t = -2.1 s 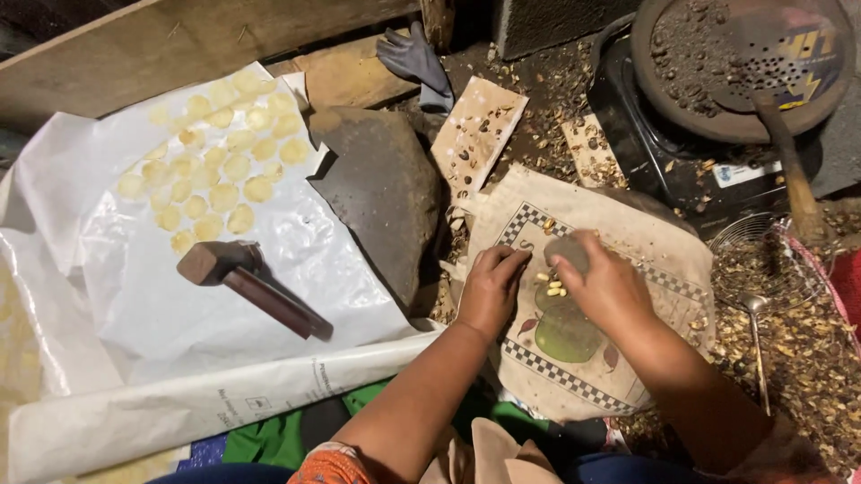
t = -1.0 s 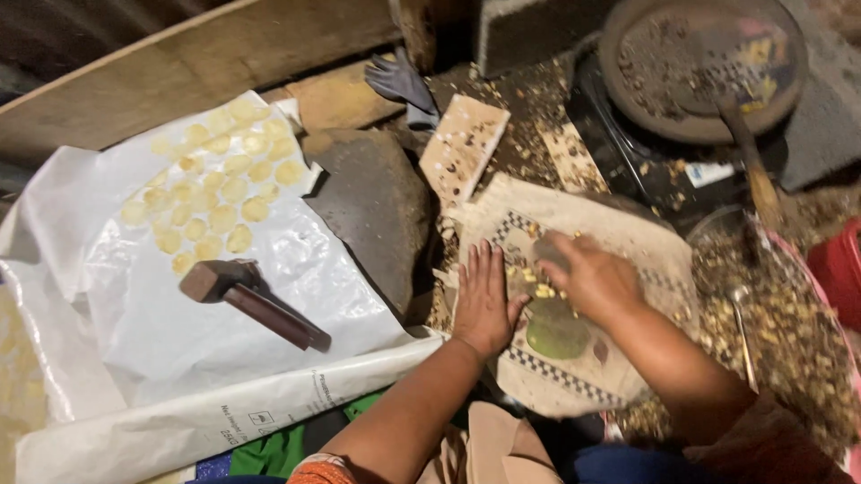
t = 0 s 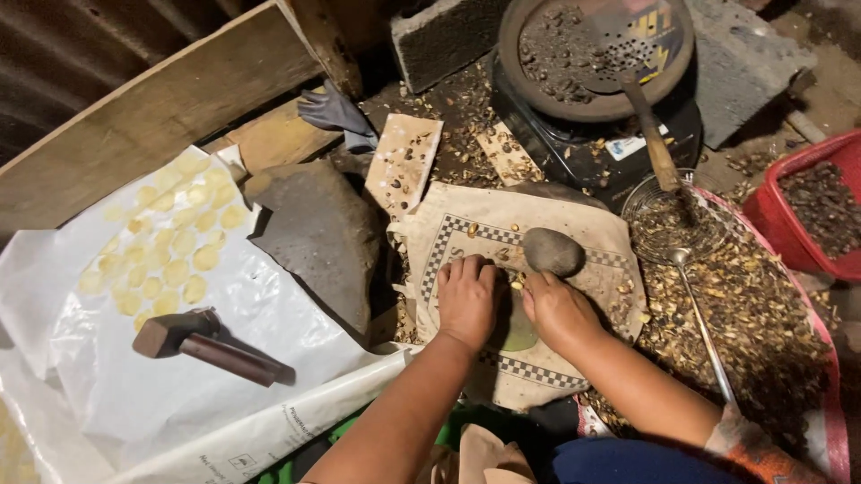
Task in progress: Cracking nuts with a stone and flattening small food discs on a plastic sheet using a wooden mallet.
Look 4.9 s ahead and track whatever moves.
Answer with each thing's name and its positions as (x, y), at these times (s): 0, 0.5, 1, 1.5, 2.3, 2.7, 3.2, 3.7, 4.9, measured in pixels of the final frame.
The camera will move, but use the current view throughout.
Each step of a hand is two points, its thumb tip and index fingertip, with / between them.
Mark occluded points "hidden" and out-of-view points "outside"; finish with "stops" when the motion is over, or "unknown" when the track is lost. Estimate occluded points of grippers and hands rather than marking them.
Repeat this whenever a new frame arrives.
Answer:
brown mallet: (204, 348) (204, 348) (204, 348) (204, 348) (204, 348) (204, 348) (204, 348) (289, 305) (215, 231)
handful of pale yellow kernels: (477, 281) (477, 281) hidden hidden (452, 302) (440, 298) outside hidden hidden
left hand: (498, 281)/(493, 273) (468, 295)/(479, 301) (476, 319)/(477, 333) (456, 273)/(459, 268) (445, 277)/(464, 276) (430, 269)/(444, 266) outside (152, 309)/(148, 303) (164, 302)/(160, 296)
right hand: (524, 294)/(534, 291) (522, 291)/(521, 282) (482, 291)/(476, 281) (517, 260)/(505, 256) (479, 281)/(473, 274) (470, 284)/(460, 257) (236, 344)/(248, 313) (291, 328)/(311, 307) (206, 258)/(246, 233)

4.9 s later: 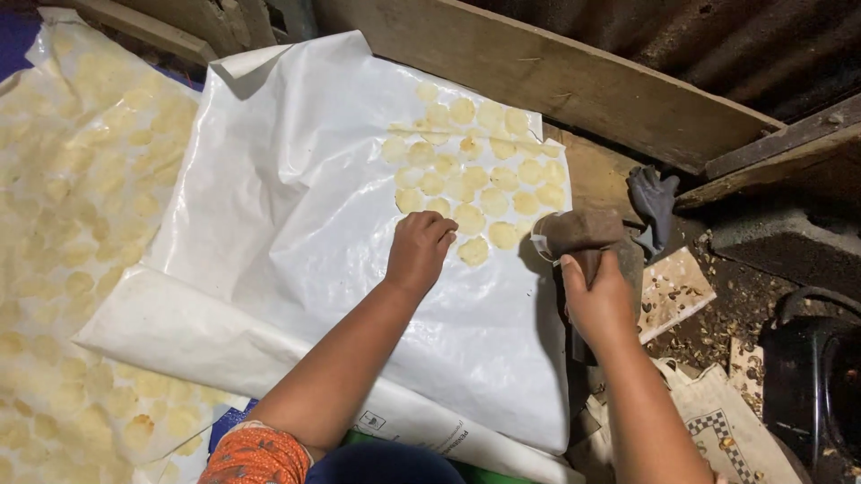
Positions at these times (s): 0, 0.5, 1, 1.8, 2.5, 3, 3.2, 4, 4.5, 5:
brown mallet: (584, 249) (660, 261) (593, 249) (631, 261) (533, 275) (523, 279) (525, 271) (604, 297) (529, 280) (603, 309)
left hand: (452, 236)/(454, 228) (526, 261)/(524, 249) (446, 244)/(446, 233) (504, 269)/(508, 247) (459, 261)/(453, 253) (450, 263)/(444, 239) (420, 259)/(416, 243) (475, 292)/(470, 282) (411, 262)/(416, 255) (470, 303)/(476, 274)
right hand: (556, 262)/(586, 266) (609, 274)/(613, 284) (565, 265)/(594, 269) (580, 279)/(596, 278) (521, 292)/(545, 297) (507, 301)/(533, 306) (509, 297)/(534, 304) (551, 321)/(566, 308) (504, 303)/(529, 301) (555, 339)/(560, 335)

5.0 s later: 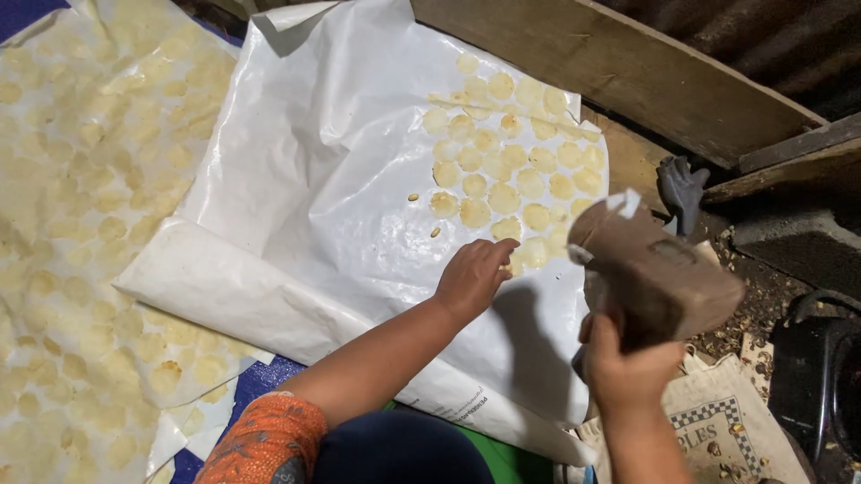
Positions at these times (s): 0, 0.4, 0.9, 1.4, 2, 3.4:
brown mallet: (646, 286) (529, 280) (532, 262) (568, 240) (524, 253) (493, 238)
left hand: (504, 277)/(514, 249) (455, 235)/(430, 196) (447, 253)/(450, 242) (472, 253)/(473, 244) (443, 257)/(449, 246) (428, 245)/(441, 226)
right hand: (594, 314)/(598, 310) (520, 304)/(545, 307) (518, 281)/(542, 288) (556, 267)/(565, 275) (507, 267)/(527, 280) (485, 258)/(509, 263)

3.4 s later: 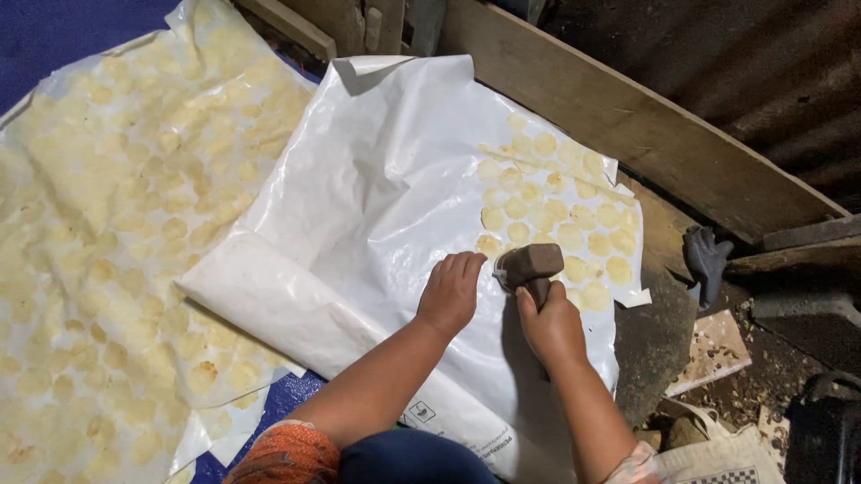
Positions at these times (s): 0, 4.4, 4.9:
brown mallet: (531, 276) (585, 337) (585, 337)
right hand: (523, 293)/(543, 301) outside outside

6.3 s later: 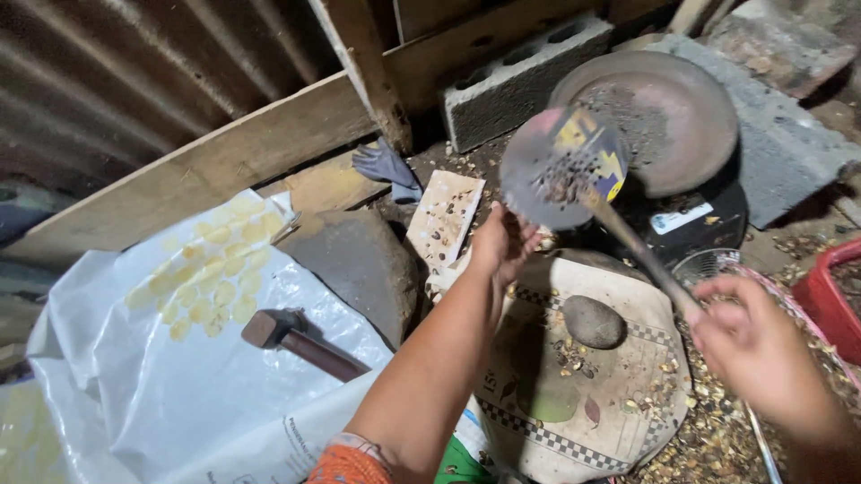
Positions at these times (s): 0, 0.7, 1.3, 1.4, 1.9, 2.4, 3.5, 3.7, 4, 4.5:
round grey stone: (593, 323) (593, 323) (601, 329) (596, 341) (582, 340) (548, 339) (550, 312) (538, 321) (556, 321) (537, 310)
perforated spatula with wooden handle: (589, 199) (630, 154) stops
scoop of dark roasted nuts: (565, 179) (452, 325) hidden hidden hidden hidden hidden hidden hidden hidden
left hand: (494, 203)/(523, 209) (450, 296)/(464, 291) (537, 340)/(535, 332) (546, 341)/(541, 334) (526, 342)/(528, 324) (521, 336)/(519, 318) (506, 330)/(504, 313) (510, 327)/(502, 318) (525, 335)/(516, 325) (507, 331)/(504, 322)
right hand: (701, 326)/(697, 295) (495, 326)/(489, 295) (584, 341)/(592, 307) (585, 352)/(595, 317) (571, 350)/(578, 320) (543, 349)/(539, 315) (536, 326)/(537, 293) (531, 335)/(525, 304) (547, 340)/(547, 303) (522, 326)/(530, 299)

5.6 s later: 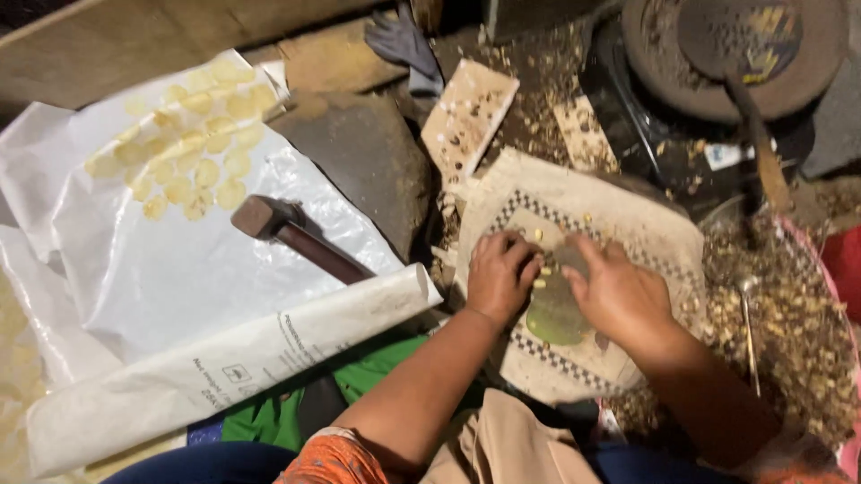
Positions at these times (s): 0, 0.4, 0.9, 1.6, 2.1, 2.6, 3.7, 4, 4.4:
round grey stone: (573, 257) (568, 250) (535, 253) (644, 221) (647, 239) stops
left hand: (537, 266)/(535, 250) (525, 263)/(531, 248) (525, 269)/(512, 229) (509, 268)/(511, 233) (557, 241)/(556, 230) (568, 250)/(577, 233) (528, 264)/(530, 249) (527, 259)/(531, 254) (536, 289)/(538, 280)
right hand: (566, 275)/(569, 238) (562, 263)/(572, 231) (545, 267)/(539, 234) (625, 247)/(628, 203) (611, 258)/(606, 247) (609, 256)/(600, 245) (592, 275)/(591, 269) (581, 298)/(584, 290) (558, 282)/(554, 274)

